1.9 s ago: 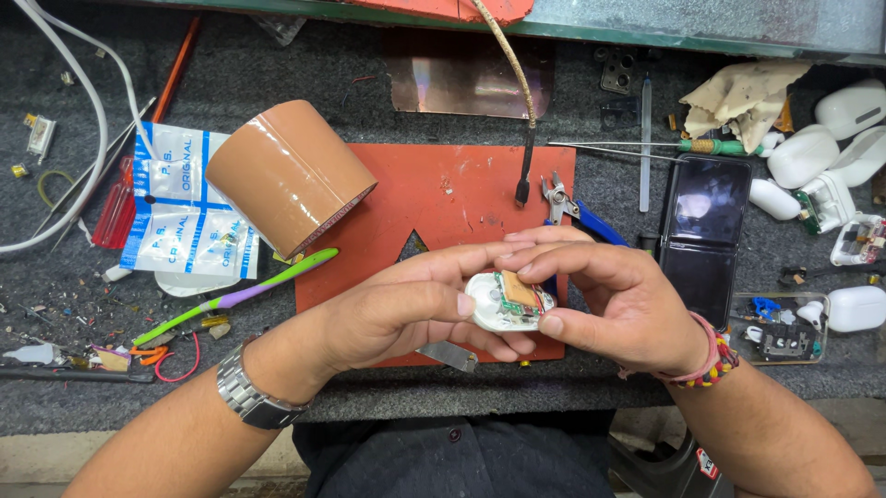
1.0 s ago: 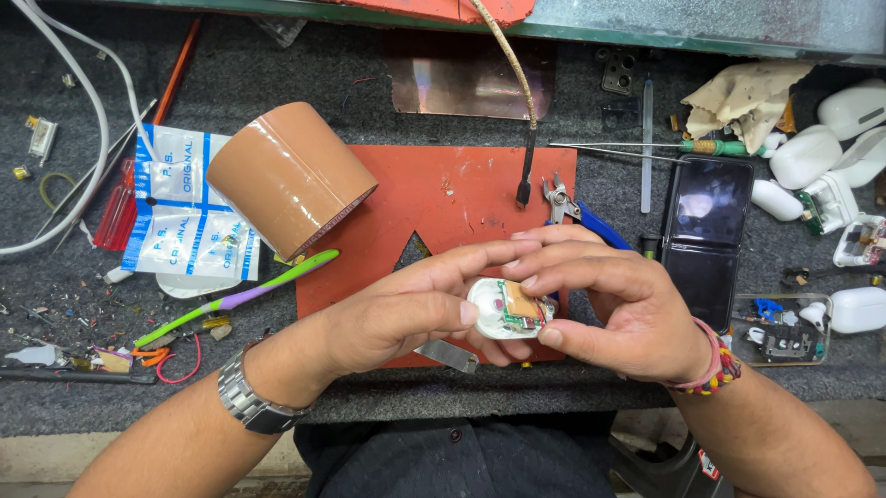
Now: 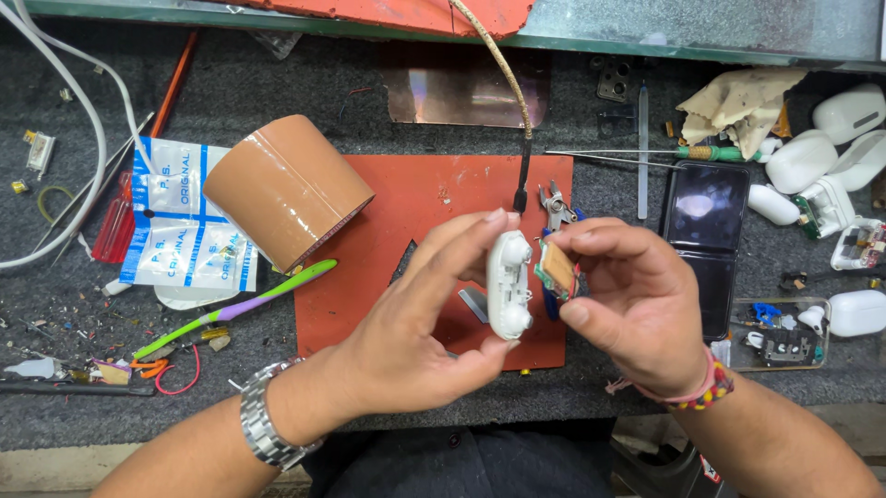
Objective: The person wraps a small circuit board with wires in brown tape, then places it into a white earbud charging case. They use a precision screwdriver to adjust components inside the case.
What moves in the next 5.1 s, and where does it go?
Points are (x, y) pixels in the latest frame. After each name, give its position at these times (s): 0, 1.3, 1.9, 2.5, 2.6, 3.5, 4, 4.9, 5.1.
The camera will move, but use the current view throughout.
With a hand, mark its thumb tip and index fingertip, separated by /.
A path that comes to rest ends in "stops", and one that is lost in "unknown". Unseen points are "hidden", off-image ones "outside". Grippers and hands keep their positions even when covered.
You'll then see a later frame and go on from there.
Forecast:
white earbud charging case insert: (508, 285) (505, 287) (509, 279) (489, 275) (478, 263) (413, 203) (425, 215) (436, 227) (469, 248)
small circuit board with brown tape: (556, 270) (521, 286) (513, 289) (489, 279) (480, 266) (416, 209) (426, 220) (437, 230) (465, 258)
left hand: (501, 344)/(497, 217) (504, 327)/(501, 229) (506, 339)/(506, 237) (478, 276)/(474, 201) (468, 262)/(462, 190) (410, 206)/(396, 140) (420, 211)/(416, 161) (437, 223)/(436, 173) (474, 256)/(481, 202)
right hand: (571, 310)/(583, 247) (530, 329)/(535, 283) (518, 318)/(535, 289) (565, 278)/(572, 259) (594, 258)/(600, 245) (521, 276)/(521, 263) (736, 147)/(743, 146) (622, 254)/(632, 231) (584, 270)/(588, 237)

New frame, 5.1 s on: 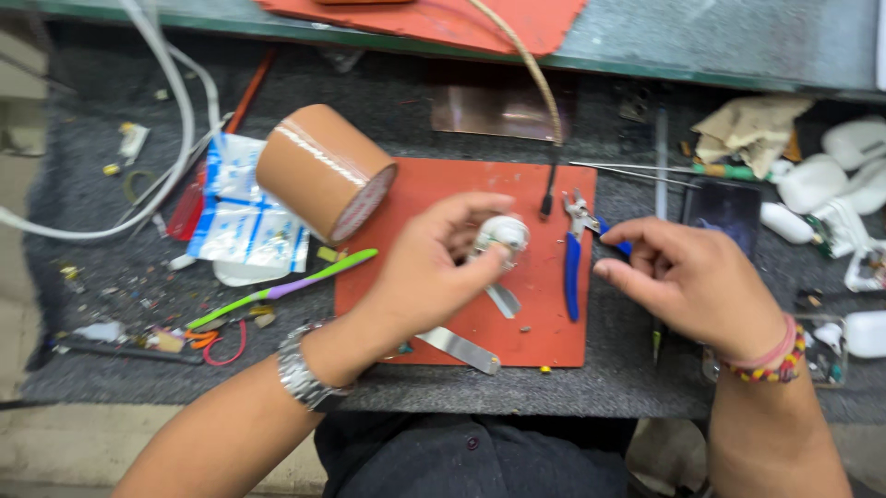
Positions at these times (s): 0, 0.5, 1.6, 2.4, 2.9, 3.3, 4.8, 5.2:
white earbud charging case insert: (500, 242) (539, 268) (556, 266) (485, 253) stops
small circuit board with brown tape: (496, 250) (537, 275) (555, 274) (482, 251) stops
left hand: (503, 252)/(511, 203) (536, 284)/(545, 232) (546, 287)/(558, 259) (493, 257)/(483, 232) (487, 253)/(481, 230) (431, 238)/(436, 214) outside outside
right hand: (604, 272)/(609, 243) (553, 306)/(555, 267) (564, 291)/(559, 259) (590, 278)/(592, 229) (576, 288)/(576, 252) (604, 282)/(606, 254) unknown

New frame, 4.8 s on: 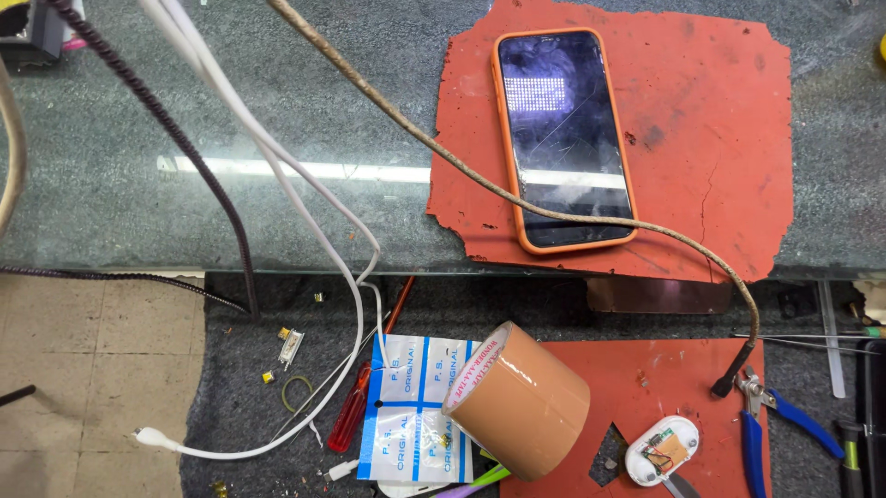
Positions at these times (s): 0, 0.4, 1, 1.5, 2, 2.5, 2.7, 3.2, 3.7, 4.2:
silver-blue precision screwdriver: hidden hidden hidden (380, 454) (411, 454) (463, 450) (463, 450) (462, 448) (468, 467) (434, 491)
silver-blue precision screwdriver: hidden hidden hidden (373, 479) (414, 490) outside stops
silver-blue screwdriver with rubber band: hidden hidden hidden (406, 459) (442, 477) outside stops
silver-blue screwdriver with rubber band: hidden hidden hidden (317, 450) (314, 479) stops
left hand: (76, 177)/(70, 163) (70, 202)/(59, 189) unknown

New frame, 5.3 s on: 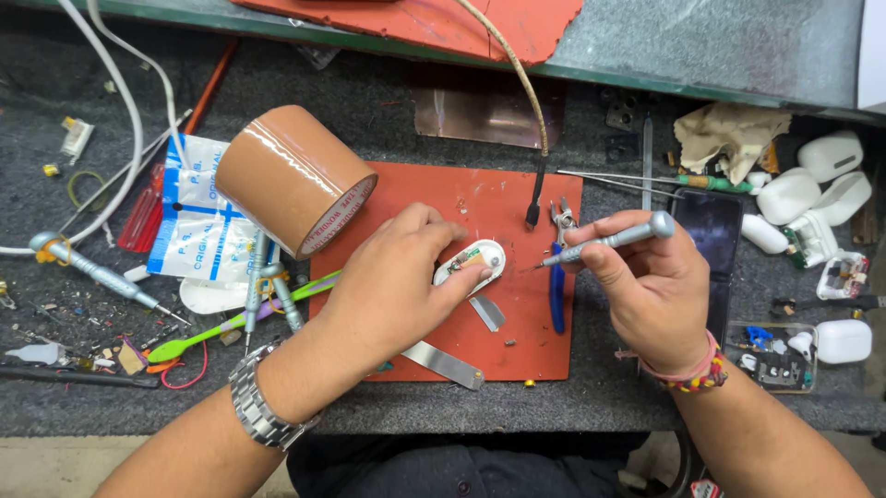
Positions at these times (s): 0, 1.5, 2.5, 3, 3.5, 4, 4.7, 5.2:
white earbud charging case insert: (469, 267) (474, 270) (482, 273) (486, 275) (489, 273) (488, 275) (479, 266) (477, 267)
small circuit board with brown tape: (468, 264) hidden (477, 278) (481, 282) (483, 282) (481, 283) hidden hidden
silver-blue precision screwdriver: (604, 243) (616, 280) (616, 304) (589, 311) (576, 310) (581, 319) (614, 308) (613, 309)
left hand: (484, 270)/(460, 242) (508, 309)/(512, 294) (488, 289)/(489, 224) (493, 290)/(497, 232) (494, 293)/(494, 232) (494, 293)/(493, 229) (509, 287)/(522, 277) (507, 289)/(522, 279)
right hand: (593, 249)/(602, 224) (613, 292)/(624, 264) (605, 316)/(624, 293) (571, 326)/(594, 303) (561, 328)/(578, 301) (564, 331)/(587, 308) (597, 312)/(614, 295) (597, 314)/(613, 297)

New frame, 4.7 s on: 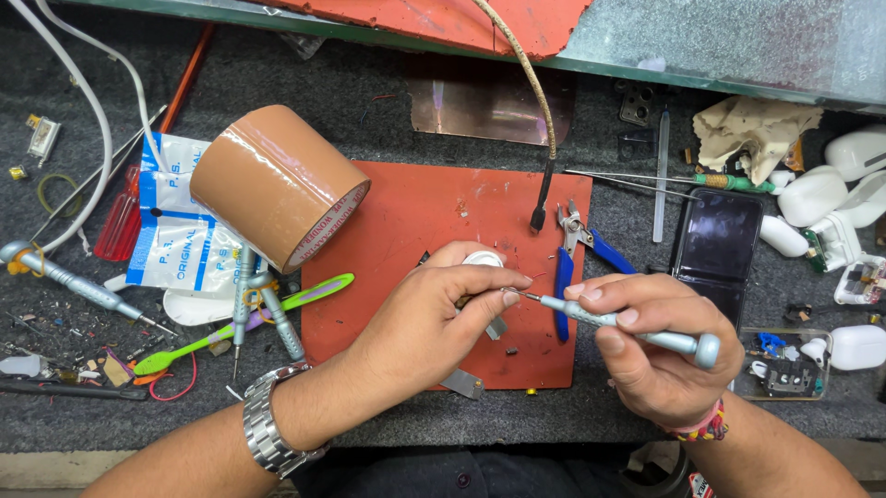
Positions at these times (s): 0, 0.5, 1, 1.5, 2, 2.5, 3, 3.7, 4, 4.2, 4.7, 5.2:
white earbud charging case insert: (479, 273) (477, 274) (478, 273) (484, 278) (493, 283) stops
silver-blue precision screwdriver: (623, 325) (622, 326) (620, 323) (618, 328) (595, 336) (586, 332) (577, 344) (574, 338) (585, 309) (585, 323) (578, 330) (569, 336)
left hand: (511, 298)/(525, 285) (508, 299)/(525, 288) (510, 300)/(525, 287) (496, 303)/(488, 224) (494, 307)/(491, 234) (494, 305)/(490, 235) (493, 308)/(482, 226) (495, 303)/(492, 233) stops
right hand: (605, 328)/(624, 312) (604, 330)/(623, 314) (602, 327)/(622, 311) (601, 333)/(624, 320) (572, 340)/(597, 330) (566, 337)/(589, 324) (553, 351)/(575, 338) (554, 344)/(601, 334) (569, 320)/(610, 306) (558, 325)/(602, 317) (548, 337)/(588, 331) (544, 343)/(579, 333)

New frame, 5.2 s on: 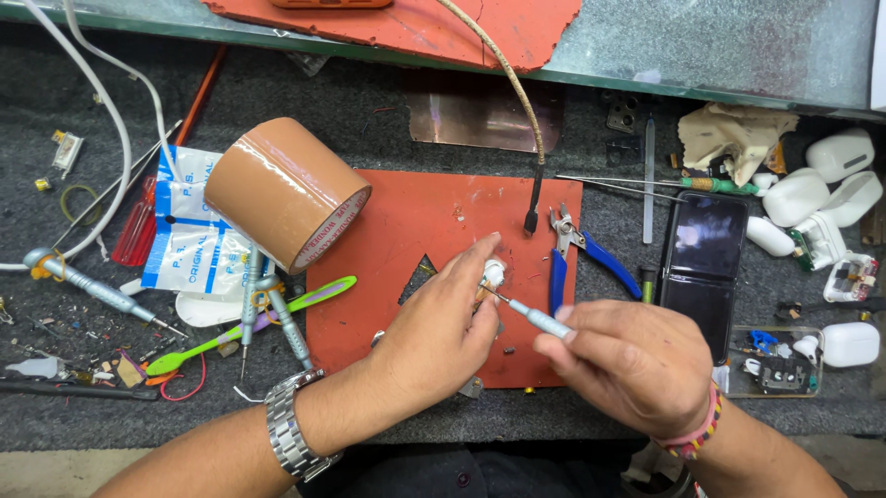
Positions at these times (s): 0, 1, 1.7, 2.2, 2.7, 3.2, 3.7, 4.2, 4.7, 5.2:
white earbud charging case insert: (489, 279) (488, 279) (490, 281) (489, 281) (491, 282) (490, 281) (479, 283) (482, 278) (463, 271) (462, 276)
small circuit board with brown tape: (482, 292) (482, 291) (485, 293) (484, 294) (486, 294) (487, 293) (476, 289) (476, 289) (462, 276) (461, 284)
silver-blue precision screwdriver: (562, 331) (562, 328) (561, 330) (559, 331) (563, 327) (560, 331) (588, 315) (618, 287) (623, 267) (624, 277)
left hand: (489, 303)/(488, 234) (487, 303)/(489, 236) (485, 304)/(493, 239) (484, 304)/(494, 241) (486, 303)/(496, 241) (485, 304)/(495, 242) (491, 306)/(470, 224) (492, 305)/(486, 230) (487, 284)/(476, 222) (496, 294)/(507, 257)
right hand: (539, 339)/(571, 326) (535, 337)/(576, 322) (537, 331)/(570, 320) (532, 347)/(571, 333) (529, 334)/(571, 324) (528, 346)/(574, 332) (569, 328)/(629, 289) (607, 296)/(678, 265) (601, 271)/(651, 242) (609, 285)/(667, 255)

